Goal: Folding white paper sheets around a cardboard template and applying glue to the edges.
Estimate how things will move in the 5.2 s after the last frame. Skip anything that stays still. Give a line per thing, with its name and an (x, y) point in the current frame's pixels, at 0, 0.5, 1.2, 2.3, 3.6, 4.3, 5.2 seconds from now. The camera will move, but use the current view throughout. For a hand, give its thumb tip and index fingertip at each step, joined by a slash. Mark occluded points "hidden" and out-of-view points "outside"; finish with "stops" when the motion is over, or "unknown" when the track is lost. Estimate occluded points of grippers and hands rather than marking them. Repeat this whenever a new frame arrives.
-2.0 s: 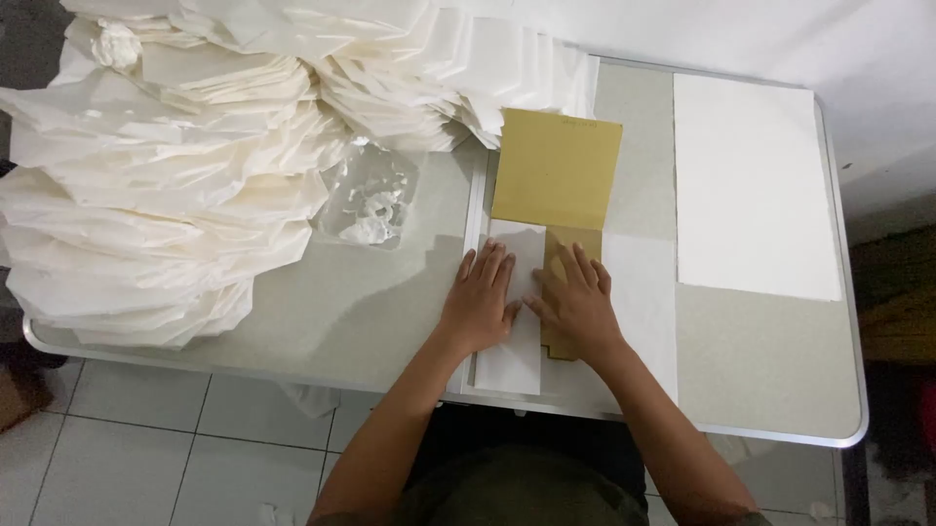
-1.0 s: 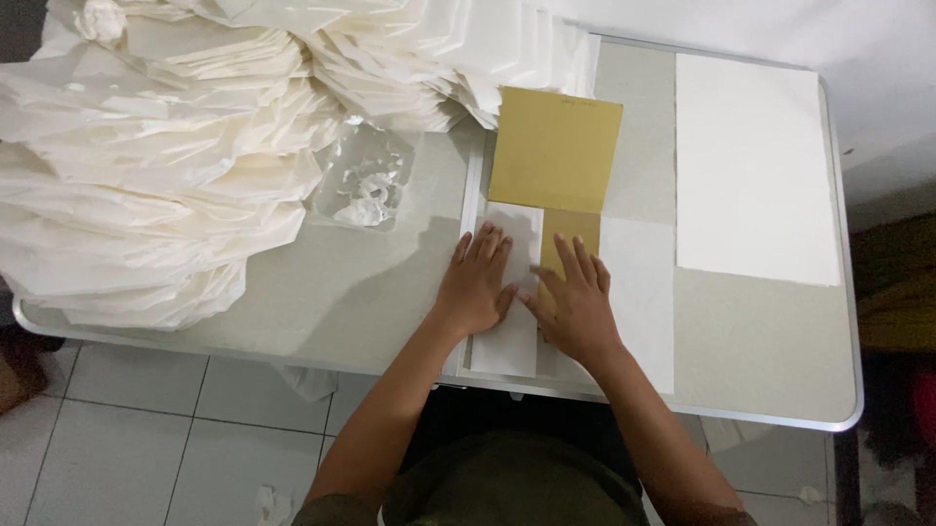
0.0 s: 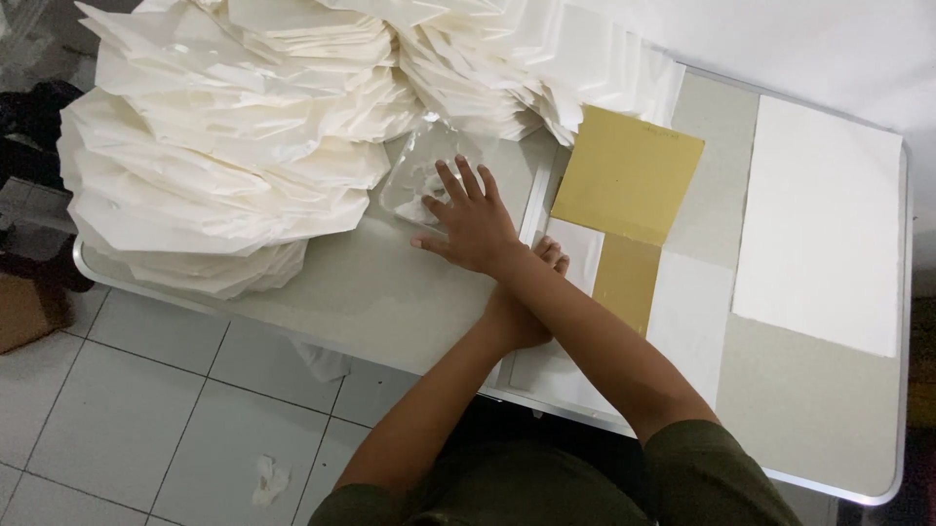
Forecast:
left hand: (560, 295)/(551, 271) (566, 300)/(560, 259) (569, 305)/(565, 258) stops
right hand: (413, 241)/(425, 204) (414, 228)/(426, 196) (593, 358)/(585, 323) (548, 396)/(573, 359) (552, 409)/(570, 375) (545, 401)/(583, 349) (537, 433)/(567, 383)

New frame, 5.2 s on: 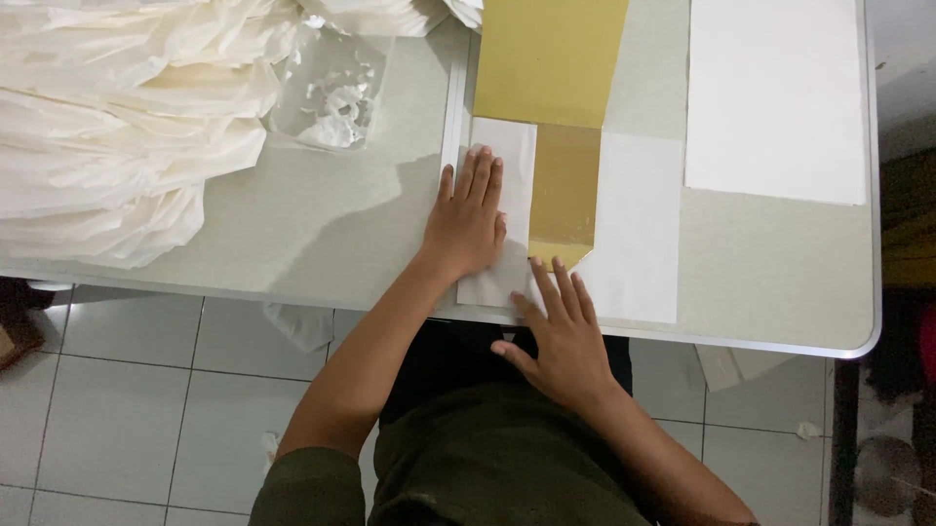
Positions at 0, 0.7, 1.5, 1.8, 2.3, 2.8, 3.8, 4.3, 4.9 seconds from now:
left hand: (501, 216)/(500, 166) (500, 215)/(499, 164) (502, 216)/(501, 165) (500, 216)/(500, 164) (502, 215)/(501, 163) (503, 213)/(500, 163) (502, 211)/(500, 163) (503, 214)/(499, 162) (483, 281)/(489, 223)
right hand: (488, 347)/(515, 293) (486, 333)/(517, 263) (488, 359)/(518, 297) (483, 326)/(519, 259) (484, 332)/(514, 266) (500, 303)/(519, 249) (503, 284)/(534, 230) (512, 276)/(532, 214) (513, 275)/(526, 217)

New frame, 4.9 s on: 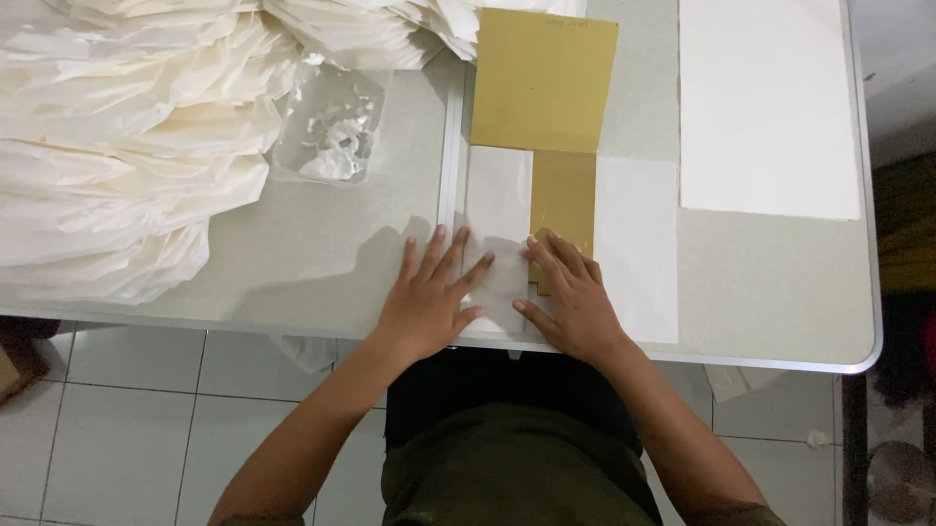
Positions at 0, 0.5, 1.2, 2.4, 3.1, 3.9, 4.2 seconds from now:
left hand: (486, 308)/(490, 251) (492, 301)/(479, 205) (492, 276)/(497, 215) (492, 279)/(496, 215) (495, 265)/(496, 215) (517, 301)/(496, 216) (517, 302)/(495, 216)
right hand: (515, 300)/(526, 243) (520, 298)/(527, 242) (624, 252)/(688, 195) (527, 236)/(540, 167) (515, 236)/(532, 164) (522, 186)/(535, 108) (527, 154)/(538, 84)

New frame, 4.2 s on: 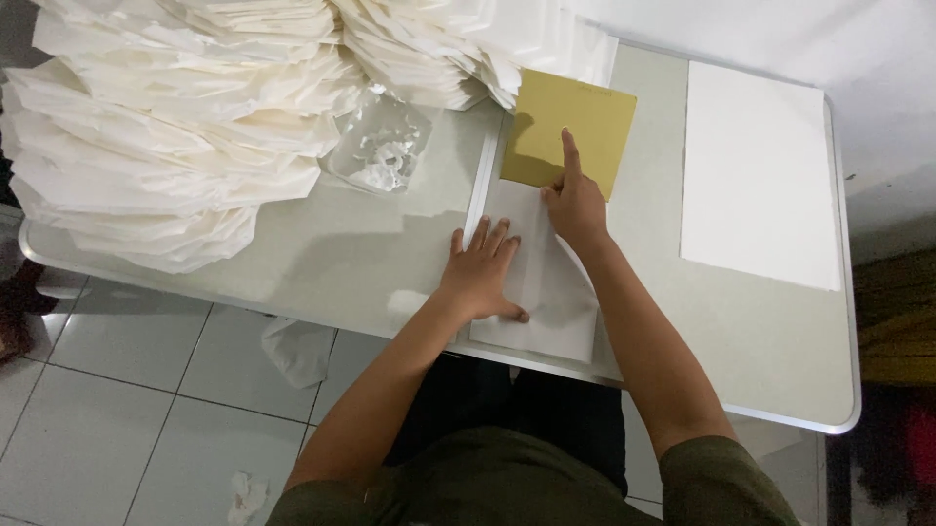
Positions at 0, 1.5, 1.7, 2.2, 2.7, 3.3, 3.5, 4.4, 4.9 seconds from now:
left hand: (527, 321)/(515, 241) (527, 319)/(516, 240) (525, 319)/(516, 240) (527, 328)/(518, 241) (534, 358)/(559, 301) (550, 425)/(604, 348) (549, 431)/(605, 357) (579, 385)/(612, 375) (550, 263)/(529, 211)
right hand: (549, 192)/(567, 134) (546, 193)/(551, 147) (554, 215)/(562, 166) (546, 205)/(552, 163) (546, 205)/(557, 166) (546, 206)/(556, 169) (547, 205)/(557, 167) (556, 199)/(567, 165) (609, 174)/(627, 147)

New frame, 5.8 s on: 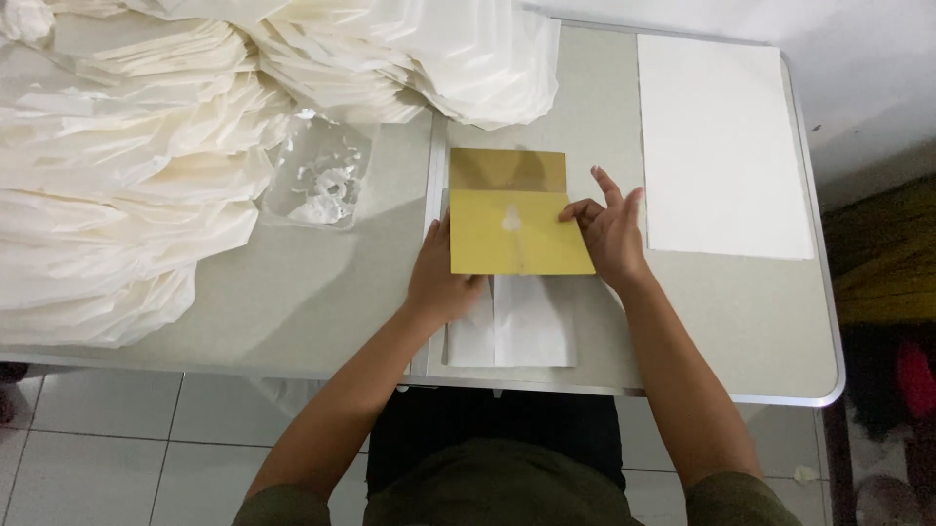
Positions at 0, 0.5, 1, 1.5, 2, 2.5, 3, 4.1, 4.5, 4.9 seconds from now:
white paper sheet: (512, 289) (520, 315) (516, 318) (513, 316) (516, 311) (516, 311) (518, 316) (515, 314) (520, 305) (540, 301)
yellow cardboard template: (516, 213) (524, 226) (525, 229) (525, 230) (522, 226) (521, 225) (522, 226) (520, 223) stops
left hand: (488, 258)/(480, 212) (465, 241)/(460, 215) (477, 252)/(469, 214) (476, 252)/(469, 213) (474, 248)/(466, 209) (473, 249)/(465, 208) (493, 382)/(501, 290) (483, 316)/(491, 299) (485, 303)/(488, 289) (486, 282)/(491, 280)
right hand: (650, 194)/(596, 169) (551, 216)/(585, 175) (547, 221)/(563, 175) (549, 221)/(566, 176) (545, 214)/(560, 170) (546, 211)/(560, 168) (547, 210)/(563, 166) (547, 212)/(565, 167) stops

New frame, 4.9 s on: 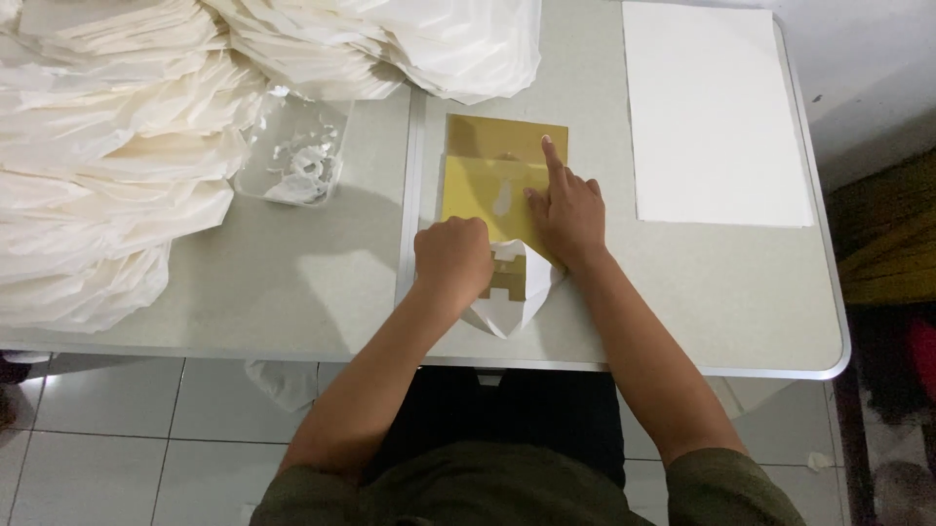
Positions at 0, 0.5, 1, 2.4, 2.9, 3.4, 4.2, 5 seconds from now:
white paper sheet: (526, 278) (516, 278) (507, 269) (509, 259) stops
left hand: (469, 258)/(474, 257) (477, 247)/(478, 250) (505, 251)/(484, 252) (496, 204)/(492, 202) (499, 204)/(485, 175) (507, 197)/(486, 172) stops
right hand: (535, 192)/(545, 143) (506, 244)/(524, 170) (510, 224)/(519, 173) (533, 182)/(548, 151) (519, 190)/(548, 145) (514, 193)/(550, 149) (545, 232)/(564, 186) (516, 313)/(547, 242)

